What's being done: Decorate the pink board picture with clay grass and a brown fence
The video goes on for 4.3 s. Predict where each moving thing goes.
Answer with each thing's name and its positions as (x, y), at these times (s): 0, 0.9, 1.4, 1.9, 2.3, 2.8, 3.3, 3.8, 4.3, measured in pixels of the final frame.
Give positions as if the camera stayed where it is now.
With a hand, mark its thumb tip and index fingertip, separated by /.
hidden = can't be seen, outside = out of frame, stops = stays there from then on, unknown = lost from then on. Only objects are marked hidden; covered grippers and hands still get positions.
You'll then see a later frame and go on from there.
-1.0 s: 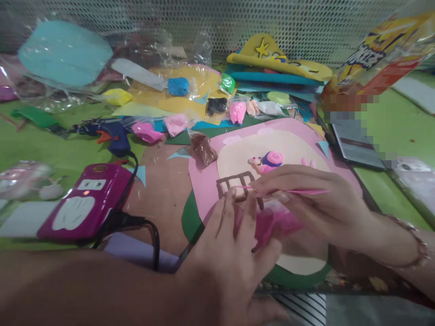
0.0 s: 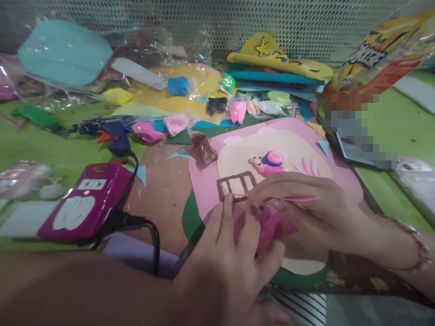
pink clay sculpting tool: (276, 199) (283, 191) (280, 194) (284, 193) (282, 194) (277, 196) (276, 192) (278, 190) (276, 195)
left hand: (294, 317)/(279, 228) (282, 306)/(274, 224) (288, 311)/(272, 238) (282, 312)/(269, 231) (294, 318)/(275, 233) (285, 305)/(266, 237) (288, 301)/(267, 233) (282, 303)/(268, 235) (276, 304)/(267, 232)
right hand: (273, 202)/(253, 204) (275, 194)/(254, 193) (279, 198)/(257, 199) (281, 199)/(257, 198) (278, 198)/(256, 197) (275, 201)/(254, 201) stops

